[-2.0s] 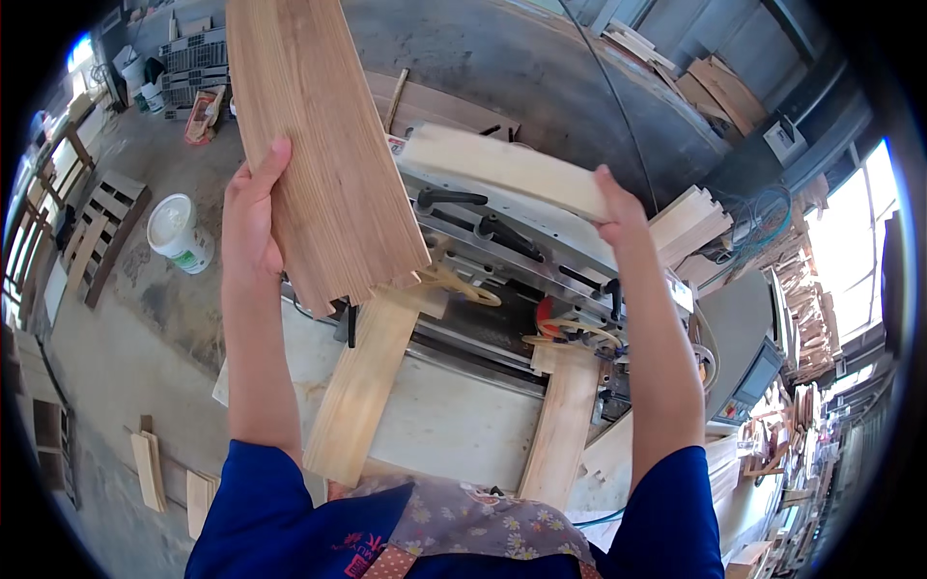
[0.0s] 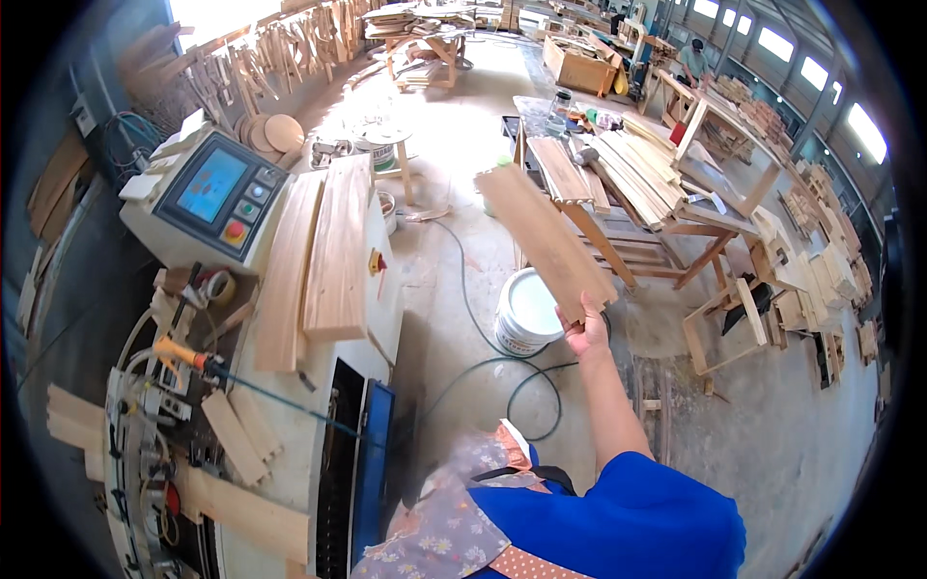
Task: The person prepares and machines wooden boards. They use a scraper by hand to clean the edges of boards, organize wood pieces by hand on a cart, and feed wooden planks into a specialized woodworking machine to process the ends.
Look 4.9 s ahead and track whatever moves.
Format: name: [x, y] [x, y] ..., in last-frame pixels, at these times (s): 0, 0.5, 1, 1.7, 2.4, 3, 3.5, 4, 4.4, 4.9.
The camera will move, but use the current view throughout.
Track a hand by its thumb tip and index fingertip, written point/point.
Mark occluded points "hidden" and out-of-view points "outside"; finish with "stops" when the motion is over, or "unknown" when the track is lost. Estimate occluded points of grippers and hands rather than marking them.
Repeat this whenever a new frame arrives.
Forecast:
brown dovetailed wooden board: [547, 243] [576, 193] [567, 156] [525, 188] stops
right hand: [581, 290]/[575, 291] [588, 249]/[585, 254] [585, 205]/[582, 208] [537, 418]/[538, 420] [408, 439]/[406, 435] [331, 467]/[329, 460] [288, 489]/[286, 483] [283, 491]/[280, 485] [297, 503]/[282, 484] [323, 484]/[314, 464]

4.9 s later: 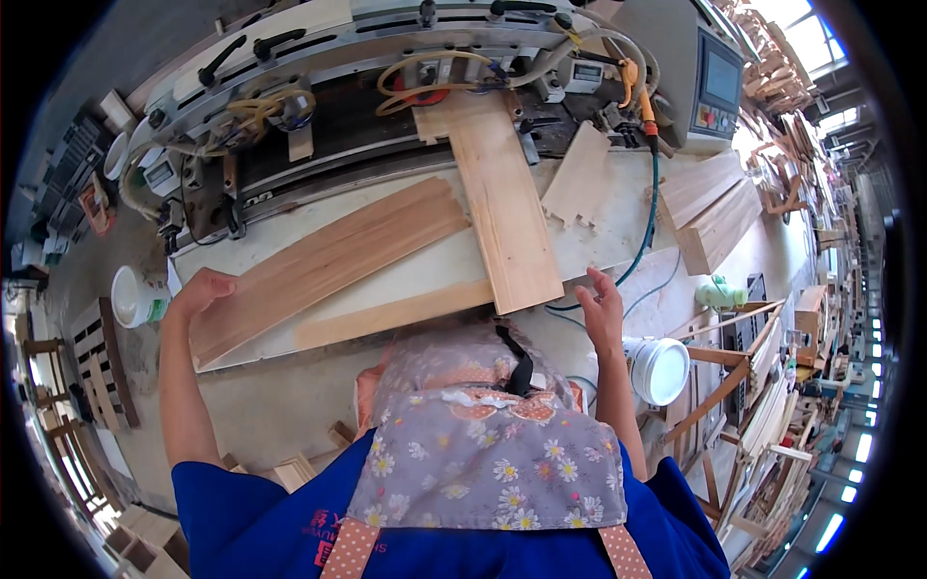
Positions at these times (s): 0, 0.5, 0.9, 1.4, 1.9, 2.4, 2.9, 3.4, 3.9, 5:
brown dovetailed wooden board: [330, 263] [422, 194] stops
light brown dovetailed wooden board: [505, 203] [505, 203] [505, 203] [505, 203] [505, 203] [505, 203] [505, 203] [505, 203] [505, 203] [520, 223]
striped dovetailed wooden board: outside outside outside outside outside [574, 56] [612, 137] [660, 223] [605, 205] [325, 267]
pale wooden plank: outside outside outside outside outside outside [433, 4] outside outside outside
left hand: [233, 289]/[238, 284] [317, 193]/[315, 160] outside outside outside outside outside outside [485, 79]/[495, 88] [371, 237]/[377, 229]
right hand: [580, 289]/[589, 270] [609, 227]/[616, 216] [619, 145]/[627, 151] [619, 144]/[627, 148] [631, 136]/[623, 139] [627, 64]/[597, 49] [630, 175]/[607, 144] [673, 190]/[657, 194] [626, 183]/[600, 177] [531, 345]/[571, 282]

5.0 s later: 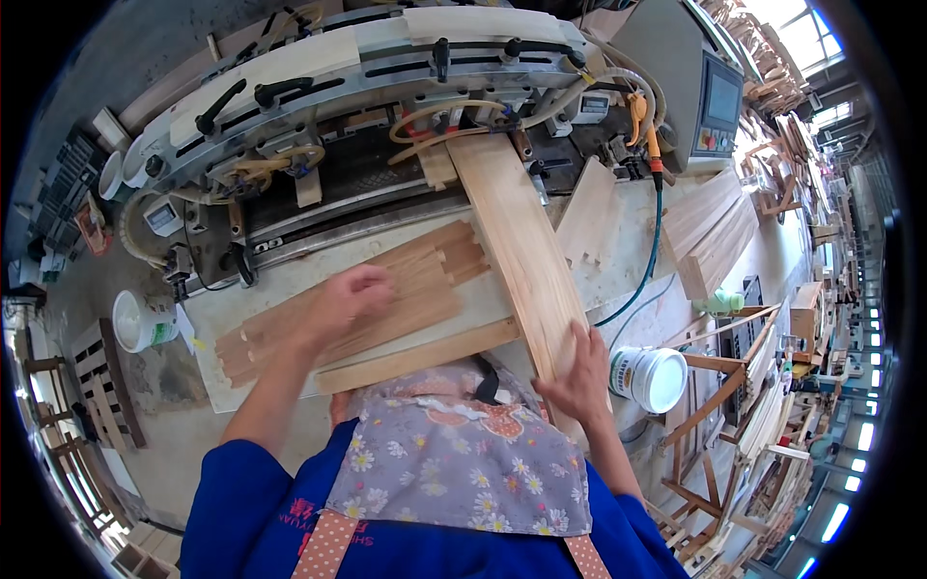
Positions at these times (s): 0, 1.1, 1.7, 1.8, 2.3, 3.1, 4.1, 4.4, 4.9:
light brown dovetailed wooden board: [530, 263] [445, 326] [371, 307] stops
striped dovetailed wooden board: [342, 314] [399, 266] hidden hidden hidden hidden hidden hidden hidden
metal scraper knife: hidden hidden hidden hidden hidden [674, 165] [524, 258] [512, 267] [508, 275]
left hand: [389, 289]/[393, 277] [339, 346]/[344, 334] [296, 385]/[309, 387] [314, 382]/[323, 393] [432, 279]/[408, 240] [439, 281]/[412, 245] [445, 275]/[417, 243] stops
right hand: [542, 380]/[580, 321] [615, 307]/[612, 318] [521, 239]/[515, 227] [544, 232]/[540, 223] [660, 167]/[655, 165] [672, 182]/[678, 176] [548, 280]/[537, 252] [533, 292]/[528, 272] [529, 306]/[527, 277]

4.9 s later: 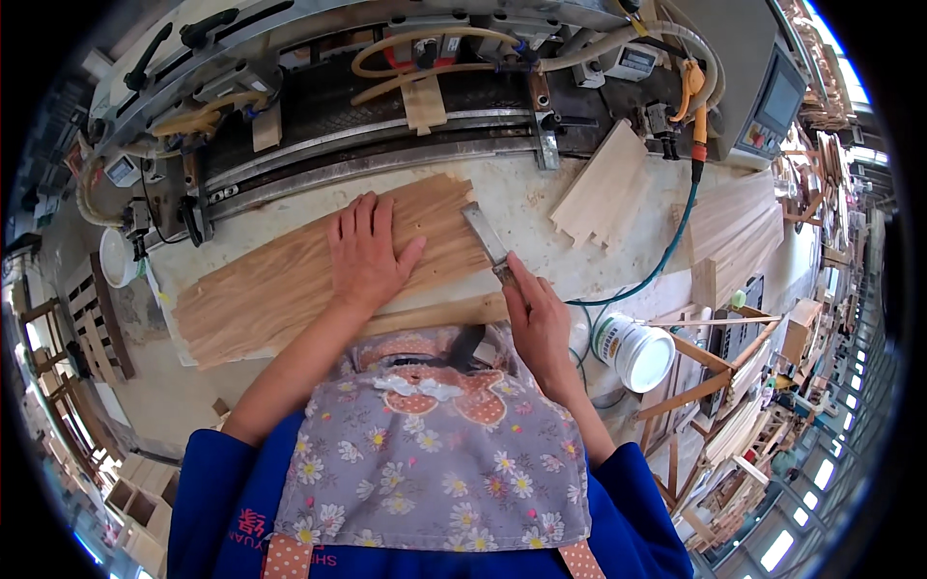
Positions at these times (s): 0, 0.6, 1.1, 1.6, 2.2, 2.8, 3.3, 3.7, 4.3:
metal scraper knife: [492, 249] [502, 210] [519, 265] [497, 266] [496, 267] [528, 288] [511, 289] [508, 296] [519, 294]
right hand: [512, 290]/[515, 256] [517, 244]/[524, 215] [547, 299]/[545, 271] [511, 308]/[511, 284] [512, 309]/[517, 279] [554, 316]/[551, 290] [526, 329]/[526, 303] [523, 333]/[529, 305] [531, 333]/[536, 307]

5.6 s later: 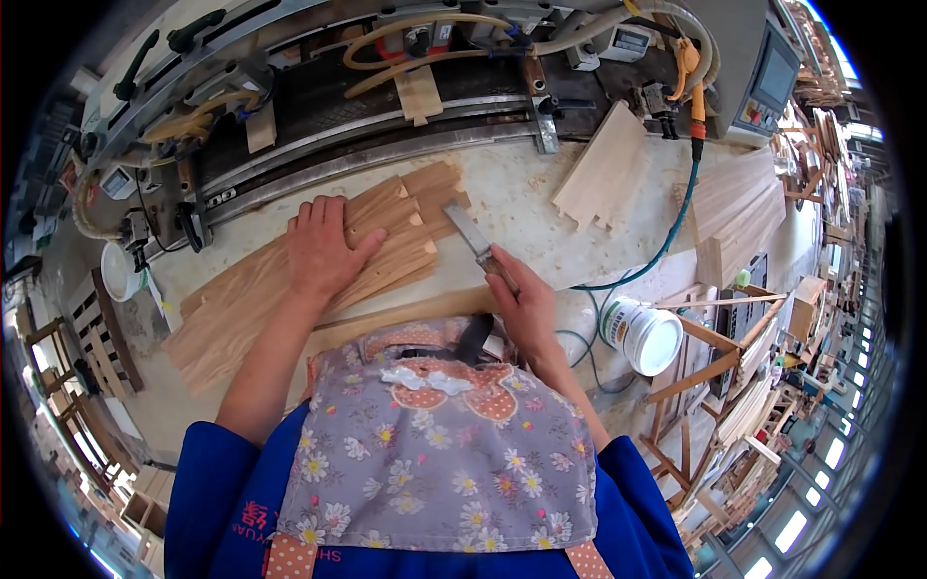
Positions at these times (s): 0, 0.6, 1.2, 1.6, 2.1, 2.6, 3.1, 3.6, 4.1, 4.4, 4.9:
metal scraper knife: [477, 243] [488, 227] [484, 230] [481, 226] [498, 228] [507, 211] [498, 211] [500, 197] [522, 206] [529, 221] [525, 246]
left hand: [378, 234]/[344, 203] [378, 234]/[344, 204] [378, 234]/[344, 204] [378, 232]/[343, 203] [390, 247]/[357, 219] [391, 248]/[358, 219] [391, 249]/[357, 219] [389, 248]/[357, 218] [391, 244]/[359, 215] [384, 252]/[350, 197] [273, 350]/[249, 271]
right hand: [493, 279]/[498, 249] [510, 259]/[514, 231] [498, 265]/[504, 238] [499, 258]/[504, 230] [517, 255]/[519, 229] [535, 235]/[530, 216] [523, 227]/[513, 216] [522, 233]/[525, 206] [531, 236]/[536, 210] [548, 249]/[553, 226] [544, 277]/[545, 255]

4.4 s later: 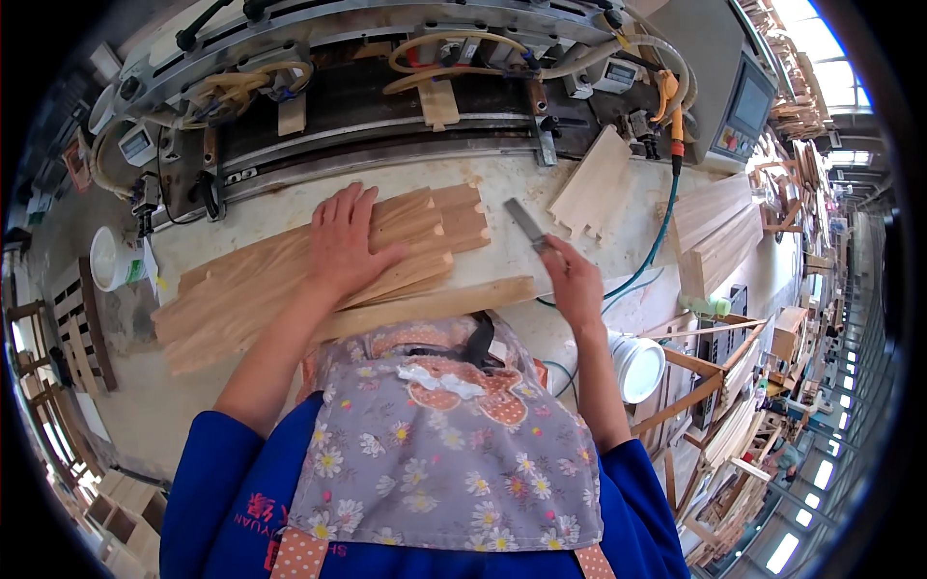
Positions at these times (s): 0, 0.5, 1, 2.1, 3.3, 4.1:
light brown dovetailed wooden board: [301, 284] [308, 276] [318, 278] [320, 270] [328, 270] [328, 270]
metal scraper knife: [532, 232] [527, 255] [533, 238] [510, 271] [514, 227] [515, 202]
left hand: [396, 250]/[370, 194] [269, 344]/[257, 257] [273, 315]/[290, 242] [292, 324]/[289, 250] [291, 320]/[286, 248] [289, 328]/[283, 247]
right hand: [548, 258]/[553, 237] [545, 283]/[545, 264] [549, 276]/[551, 253] [525, 300]/[529, 282] [542, 250]/[540, 227] [556, 206]/[538, 187]

